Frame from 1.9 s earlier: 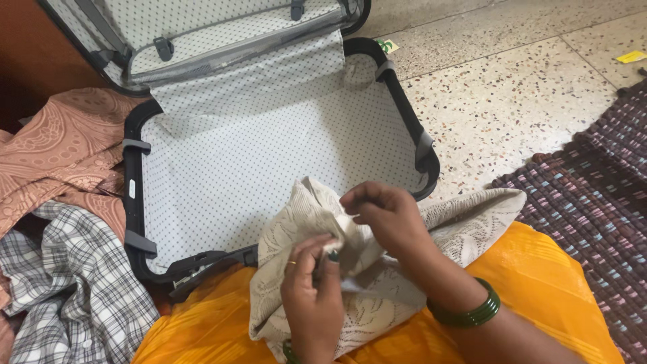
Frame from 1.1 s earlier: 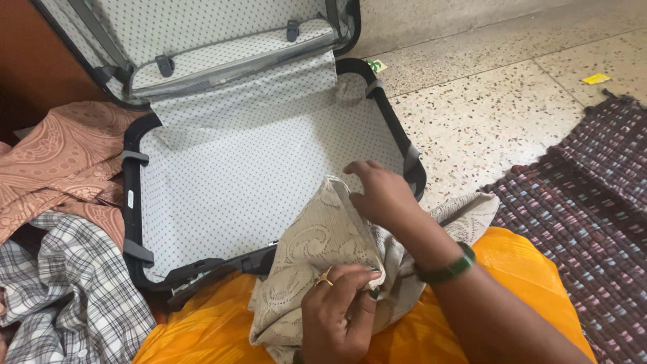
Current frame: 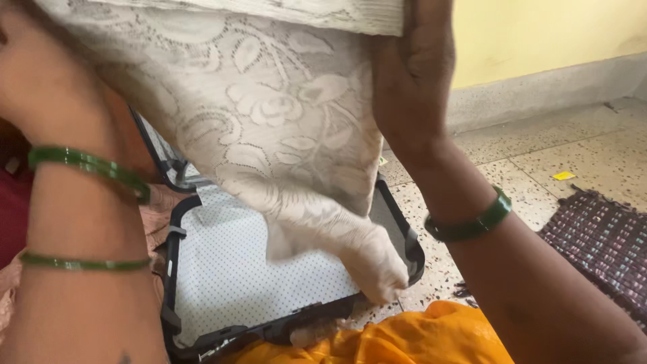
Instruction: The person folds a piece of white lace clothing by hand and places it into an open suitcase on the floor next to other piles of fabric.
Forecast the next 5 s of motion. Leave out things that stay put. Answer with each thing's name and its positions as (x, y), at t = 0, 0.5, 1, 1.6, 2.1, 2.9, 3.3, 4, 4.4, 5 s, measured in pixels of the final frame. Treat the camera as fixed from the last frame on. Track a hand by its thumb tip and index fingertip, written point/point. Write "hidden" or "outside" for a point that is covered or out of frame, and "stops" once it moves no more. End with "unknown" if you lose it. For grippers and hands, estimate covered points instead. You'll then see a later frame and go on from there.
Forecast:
white lace garment: (273, 121) (314, 243) (352, 261) (344, 238) (426, 277) (434, 269) (437, 258) (408, 207) (382, 216) (368, 217)
left hand: (24, 5)/(51, 5) (224, 226)/(229, 214) (337, 265)/(345, 245) (382, 267)/(369, 252) (392, 284)/(401, 279) (394, 310)/(377, 285) (381, 288)/(351, 264) (307, 258)/(305, 250) (255, 260)/(255, 255) (267, 275)/(266, 267)
right hand: (379, 37)/outside (403, 186)/(395, 181) (396, 253)/(390, 223) (392, 273)/(383, 259) (516, 269)/(502, 255) (498, 247)/(486, 230) (471, 222)/(462, 209) (454, 117)/(445, 112) (456, 97)/(449, 92) (424, 102)/(418, 97)

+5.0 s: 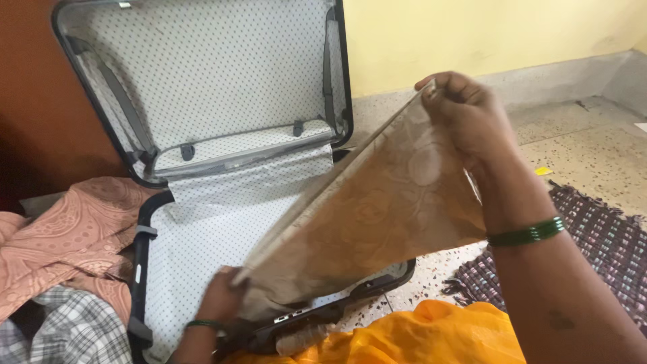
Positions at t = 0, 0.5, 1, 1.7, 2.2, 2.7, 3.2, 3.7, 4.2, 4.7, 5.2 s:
white lace garment: (359, 217) (250, 198) (260, 251) (267, 255) (273, 253) (279, 244) (269, 245) (290, 253) (265, 249) (263, 260) (276, 258)
left hand: (247, 279)/(246, 270) (131, 238)/(134, 220) (196, 307)/(211, 295) (267, 281)/(264, 275) (344, 271)/(342, 245) (337, 238)/(337, 217) (317, 215)/(314, 198) (317, 211)/(319, 204) (292, 259)/(282, 227) (214, 287)/(196, 276) (183, 305)/(176, 299)
right hand: (424, 96)/(418, 90) (368, 124)/(365, 122) (375, 239)/(371, 238) (375, 261)/(376, 261) (363, 264)/(367, 262) (350, 280)/(353, 272) (356, 260)/(361, 245) (353, 250)/(367, 226) (351, 278)/(335, 263) (360, 271)/(344, 258) (339, 255)/(340, 252)

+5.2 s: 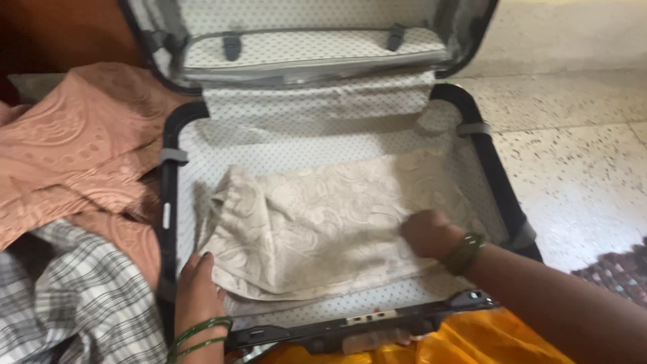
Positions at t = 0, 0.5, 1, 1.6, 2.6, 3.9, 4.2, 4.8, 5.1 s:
white lace garment: (329, 227) (351, 227) (362, 220) (360, 242) (360, 240) (346, 252) (352, 254) (311, 254) (323, 249)
left hand: (211, 265)/(202, 252) (191, 251)/(202, 241) (215, 249)/(228, 236) (233, 239)/(245, 220) (238, 249)/(229, 219) (258, 274)/(232, 205) (266, 273)/(242, 205) (228, 280)/(190, 216) (238, 276)/(204, 209)
right hand: (406, 238)/(407, 234) (267, 321)/(231, 265) (284, 218)/(275, 215) (252, 272)/(234, 254) (256, 293)/(240, 252) (250, 190)/(255, 165) (261, 206)/(254, 178) (206, 159)/(182, 156) (235, 192)/(212, 183)

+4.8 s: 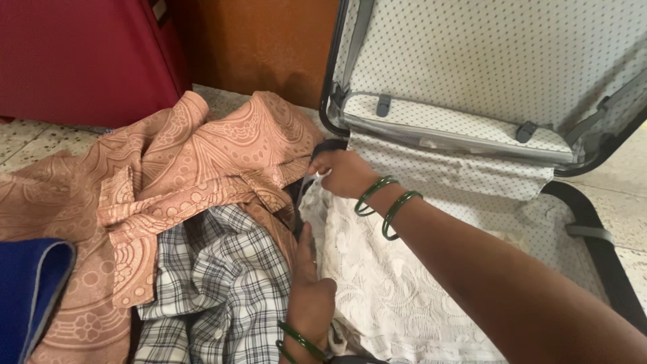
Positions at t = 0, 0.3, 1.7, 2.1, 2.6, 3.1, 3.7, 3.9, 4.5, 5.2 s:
white lace garment: (404, 288) (417, 287) (413, 292) (409, 289) (404, 282) (419, 283) (429, 290) (429, 283) (419, 279) (427, 276)
left hand: (333, 288)/(308, 224) (338, 288)/(323, 222) (331, 296)/(326, 229) (325, 299)/(318, 232) (318, 296)/(298, 243) (361, 305)/(350, 260) (366, 310)/(351, 271) (356, 309)/(338, 276) (357, 309)/(343, 276) (395, 264)/(401, 241)
right hand: (328, 181)/(310, 174) (343, 215)/(325, 203) (341, 213)/(338, 206) (357, 222)/(357, 209) (343, 183)/(330, 174) (370, 192)/(357, 182) (401, 250)/(409, 241) (395, 276)/(413, 269) (408, 318)/(417, 311) (386, 342)/(371, 295)

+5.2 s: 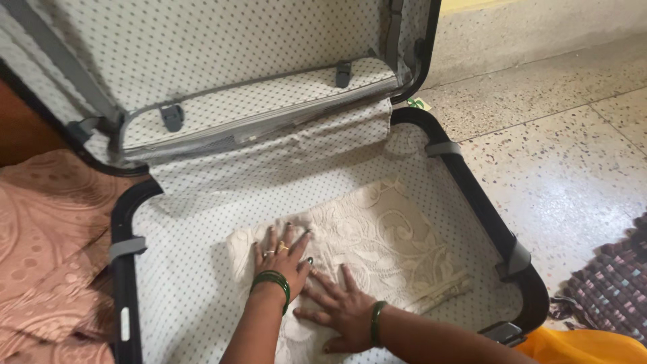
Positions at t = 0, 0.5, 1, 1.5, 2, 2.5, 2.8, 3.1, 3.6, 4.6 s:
white lace garment: (344, 258) (339, 252) (330, 258) (329, 264) (326, 267) (304, 265) (295, 281) (291, 281) (284, 285) (295, 288)
left hand: (307, 263)/(306, 233) (310, 256)/(302, 225) (303, 281)/(299, 249) (319, 278)/(310, 244) (326, 264)/(314, 238) (258, 239)/(279, 237) (261, 275)/(260, 259) (251, 275)/(246, 251) (260, 262)/(230, 232) (268, 255)/(235, 237)
right hand: (326, 353)/(295, 311) (326, 352)/(295, 315) (313, 302)/(314, 258) (358, 249)/(370, 219) (408, 257)/(426, 237) (338, 280)/(323, 251) (281, 352)/(270, 320) (262, 353)/(253, 314) (296, 312)/(275, 314) (292, 253)/(296, 217)

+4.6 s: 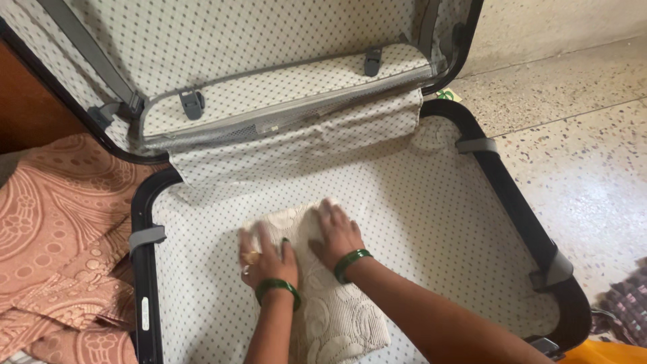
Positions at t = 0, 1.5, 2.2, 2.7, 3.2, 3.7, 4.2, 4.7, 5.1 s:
white lace garment: (313, 278) outside hidden hidden outside outside (279, 332) (290, 330) (295, 337)
left hand: (287, 243)/(255, 223) outside/(248, 341) unknown
right hand: (312, 243)/(317, 207) (551, 292)/(503, 229) unknown

